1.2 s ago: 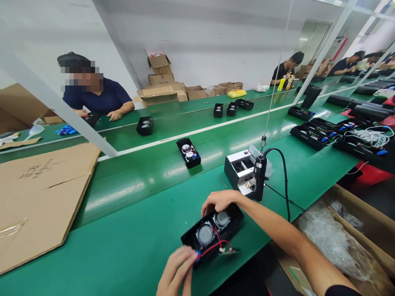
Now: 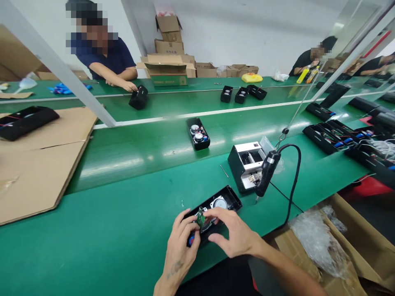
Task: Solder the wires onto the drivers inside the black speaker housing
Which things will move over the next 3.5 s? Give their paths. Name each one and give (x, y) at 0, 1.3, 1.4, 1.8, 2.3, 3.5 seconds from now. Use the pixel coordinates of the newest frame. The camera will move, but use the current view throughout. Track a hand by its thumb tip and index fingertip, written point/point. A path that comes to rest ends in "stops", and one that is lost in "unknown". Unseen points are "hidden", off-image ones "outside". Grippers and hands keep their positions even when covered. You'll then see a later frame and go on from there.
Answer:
black speaker housing with two drivers: (211, 215) (210, 215) (210, 215) (211, 215) (208, 205) (208, 210)
black corded electric screwdriver: (267, 173) (267, 173) (267, 173) (267, 173) (267, 173) (274, 187)
left hand: (195, 229)/(199, 230) (204, 235)/(207, 228) (204, 236)/(207, 231) (205, 234)/(212, 225) (202, 223)/(195, 221) (201, 224)/(201, 225)
right hand: (208, 236)/(201, 219) (220, 223)/(209, 233) (220, 224)/(210, 233) (221, 235)/(216, 238) (206, 220)/(197, 210) (263, 181)/(268, 176)

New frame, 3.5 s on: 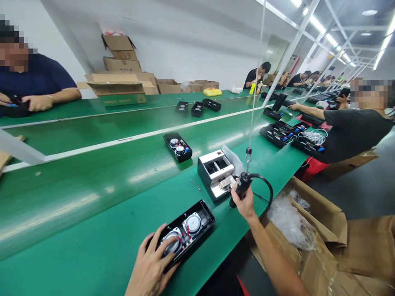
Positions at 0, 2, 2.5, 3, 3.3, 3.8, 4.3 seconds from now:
black corded electric screwdriver: (241, 190) hidden (258, 178) (237, 178) (237, 205) (227, 210) (226, 209)

